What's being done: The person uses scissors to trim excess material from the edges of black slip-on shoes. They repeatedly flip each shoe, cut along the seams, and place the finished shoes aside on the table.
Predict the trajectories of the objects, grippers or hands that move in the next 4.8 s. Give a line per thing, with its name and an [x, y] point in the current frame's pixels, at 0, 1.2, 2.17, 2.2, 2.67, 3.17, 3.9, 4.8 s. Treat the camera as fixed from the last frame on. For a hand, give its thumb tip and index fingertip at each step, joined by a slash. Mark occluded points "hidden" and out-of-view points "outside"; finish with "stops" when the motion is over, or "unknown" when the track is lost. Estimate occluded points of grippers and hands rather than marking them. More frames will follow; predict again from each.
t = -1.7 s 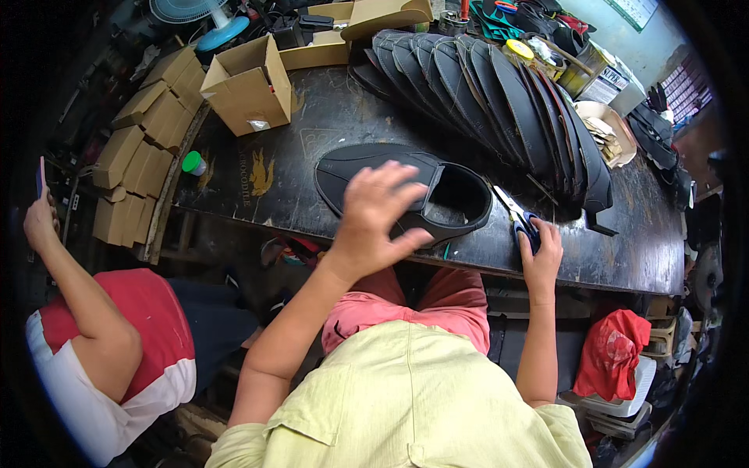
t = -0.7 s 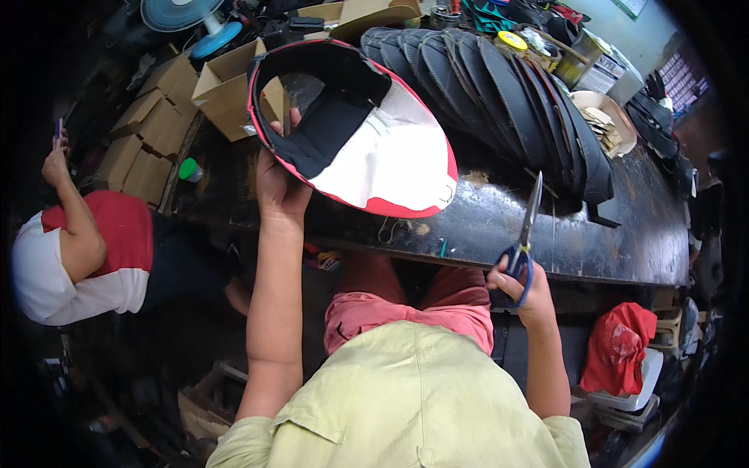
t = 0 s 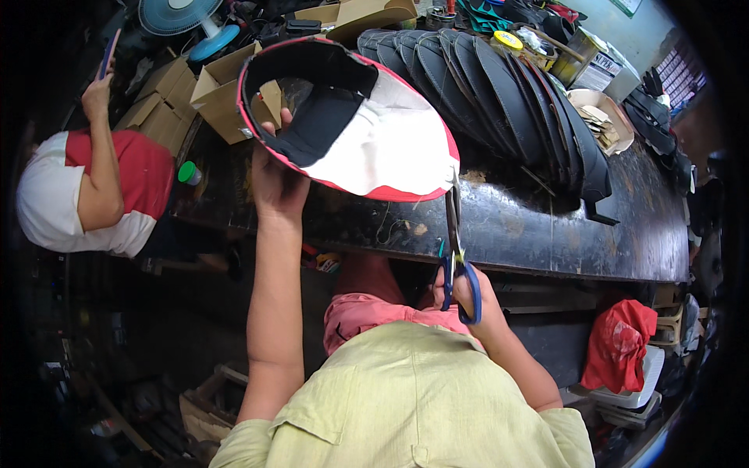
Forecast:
black slip-on shoe upper with white lining: [349, 122] [356, 131] [358, 148] [358, 147] [360, 151] [390, 183] [399, 198] [392, 183]
blue-handled scissors: [455, 252] [502, 247] [476, 205] [475, 203] [506, 205] [469, 258] [482, 267] [528, 243]
left hand: [253, 136]/[261, 124] [294, 138]/[258, 117] [379, 159]/[371, 159] [379, 159]/[372, 159] [285, 164]/[307, 146] [426, 261]/[434, 230] [413, 281]/[412, 268] [394, 255]/[394, 248]
right hand: [448, 279]/[438, 282] [513, 273]/[526, 259] [490, 225]/[505, 207] [488, 223]/[503, 207] [502, 231]/[523, 225] [458, 274]/[471, 284] [468, 294]/[484, 277] [526, 262]/[539, 263]

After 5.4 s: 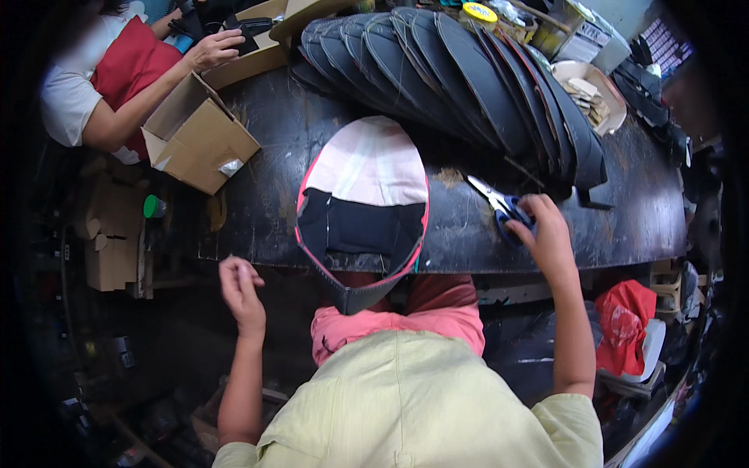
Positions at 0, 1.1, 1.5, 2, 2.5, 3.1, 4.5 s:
black slip-on shoe upper with white lining: [363, 208] [363, 208] [363, 208] [363, 208] [363, 208] [375, 191] [370, 188]
blue-handled scissors: [497, 202] [497, 206] [497, 206] [497, 206] [498, 203] [506, 248] [496, 205]
left hand: [242, 266]/[246, 267] [316, 345]/[317, 348] [324, 313]/[323, 315] [312, 288]/[311, 287] [277, 296]/[277, 295] [378, 280]/[387, 273] [396, 224]/[395, 214]
right hand: [512, 222]/[523, 206] [478, 341]/[479, 302] [465, 324]/[468, 288] [476, 338]/[490, 335] [518, 226]/[524, 200] [506, 278]/[510, 278] [422, 218]/[433, 209]

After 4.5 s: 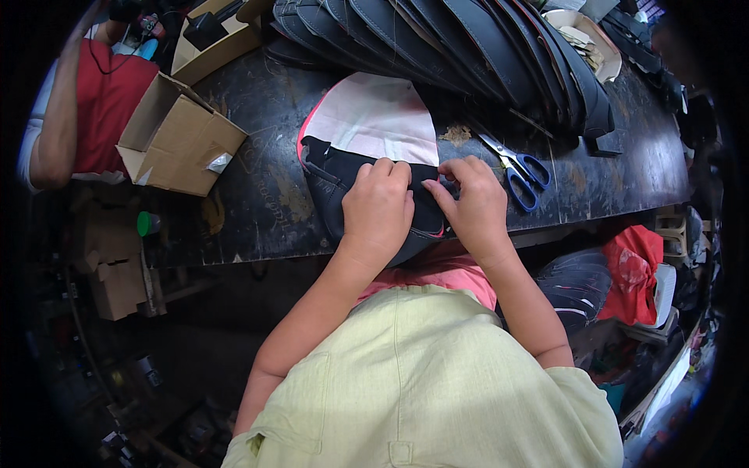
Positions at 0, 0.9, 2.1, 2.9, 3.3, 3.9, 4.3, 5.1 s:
black slip-on shoe upper with white lining: [372, 158] [366, 155] [368, 162] [369, 159] [368, 159] [373, 166] [374, 172] [412, 193]
blue-handled scissors: [509, 161] [507, 159] [450, 238] [446, 236] [449, 235] [447, 238] [477, 242] [532, 274]
left hand: [407, 193]/[404, 183] [392, 192]/[390, 180] [392, 190]/[390, 187] [390, 192]/[384, 186] [388, 189]/[382, 185] [314, 149]/[297, 109] [309, 163]/[303, 121] [437, 188]/[450, 175]
right hand: [433, 183]/[443, 172] [516, 181]/[523, 156] [473, 243]/[464, 290] [455, 242]/[453, 281] [459, 237]/[456, 280] [450, 266]/[463, 283] [470, 278]/[484, 274] [536, 297]/[550, 281]

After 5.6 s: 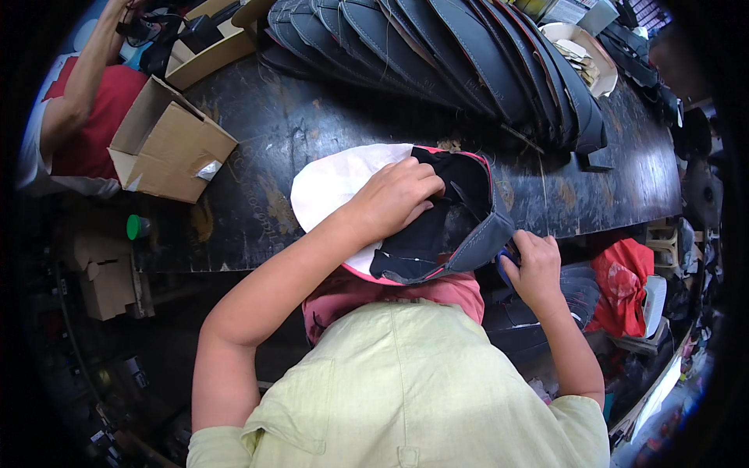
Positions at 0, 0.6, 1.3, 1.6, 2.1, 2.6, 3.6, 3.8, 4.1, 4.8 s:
black slip-on shoe upper with white lining: [404, 214] [402, 218] [402, 218] [401, 219] [400, 219] [397, 216] [409, 202] [407, 201] [408, 201] [395, 199]
blue-handled scissors: [506, 257] [513, 248] [465, 217] [466, 213] [464, 210] [472, 230] [455, 268] [455, 263] [452, 275] [443, 304]
left hand: [429, 203]/[434, 197] [425, 203]/[428, 195] [426, 194]/[425, 188] [425, 195]/[425, 189] [424, 183]/[426, 181] [297, 304]/[297, 297] [361, 223]/[369, 204] [378, 239]/[388, 230] [374, 238]/[385, 230] [369, 231]/[383, 216]
right hand: [502, 260]/[513, 241] [518, 262]/[528, 234] [498, 248]/[505, 220] [499, 242]/[506, 222] [498, 233]/[501, 214] [498, 267]/[508, 247] [454, 301]/[462, 292] [458, 298]/[458, 296] [469, 308]/[464, 312] [437, 316]/[432, 308]

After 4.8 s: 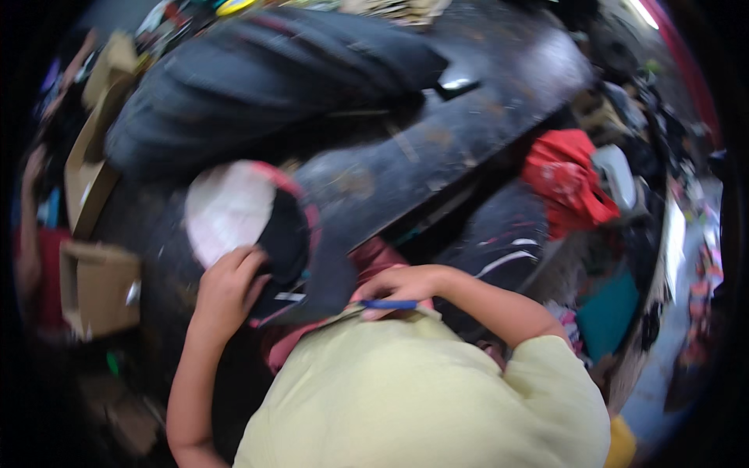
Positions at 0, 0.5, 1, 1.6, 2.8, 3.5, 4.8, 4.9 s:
black slip-on shoe upper with white lining: [269, 240] [274, 231] [274, 246] [273, 250] [273, 246] [256, 220] [243, 224] [247, 222]
blue-handled scissors: [369, 305] [339, 277] [330, 276] [339, 281] [335, 260] [348, 220] [389, 168] [374, 169]
left hand: [262, 280]/[263, 262] [276, 272]/[274, 260] [279, 290]/[283, 278] [278, 291]/[283, 280] [262, 273]/[255, 264] [282, 227]/[277, 224] [274, 266]/[271, 255] [281, 264]/[280, 252]
right hand: [363, 321]/[366, 312] [387, 281]/[378, 307] [374, 285]/[354, 299] [378, 302]/[361, 301] [381, 272]/[387, 284] [402, 237]/[406, 209] [416, 185]/[425, 164] [403, 180]/[403, 161]

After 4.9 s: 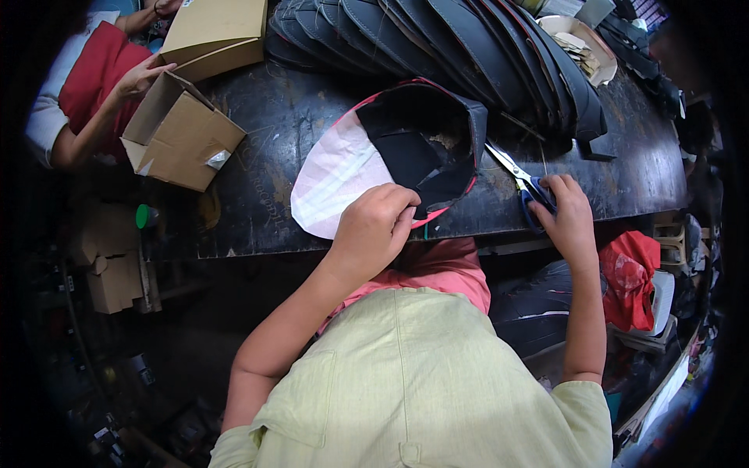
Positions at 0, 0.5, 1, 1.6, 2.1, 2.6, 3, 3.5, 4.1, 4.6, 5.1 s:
black slip-on shoe upper with white lining: [389, 158] [391, 165] [393, 164] [393, 164] [398, 175] [400, 179] [402, 169] [450, 110] [366, 171] [364, 172] [393, 226]
blue-handled scissors: [523, 179] [522, 181] [522, 181] [522, 181] [522, 181] [522, 181] [522, 181] [524, 184] [525, 180] [534, 215] [466, 254]
left hand: [406, 212]/[412, 201] [406, 219]/[410, 205] [412, 220]/[413, 213] [423, 222]/[421, 215] [417, 233]/[415, 223] [424, 236]/[414, 189] [436, 246]/[439, 199] [371, 141]/[364, 127] [373, 183]/[320, 111] [379, 175]/[346, 121] [391, 230]/[373, 169]
right hand: [534, 202]/[543, 187] [441, 223]/[429, 213] [430, 208]/[434, 203] [432, 208]/[434, 202] [440, 227]/[438, 221] [432, 257]/[427, 235] [488, 246]/[488, 232] [534, 199]/[539, 184] [546, 206]/[552, 184] [533, 254]/[542, 246] [468, 291]/[462, 277]

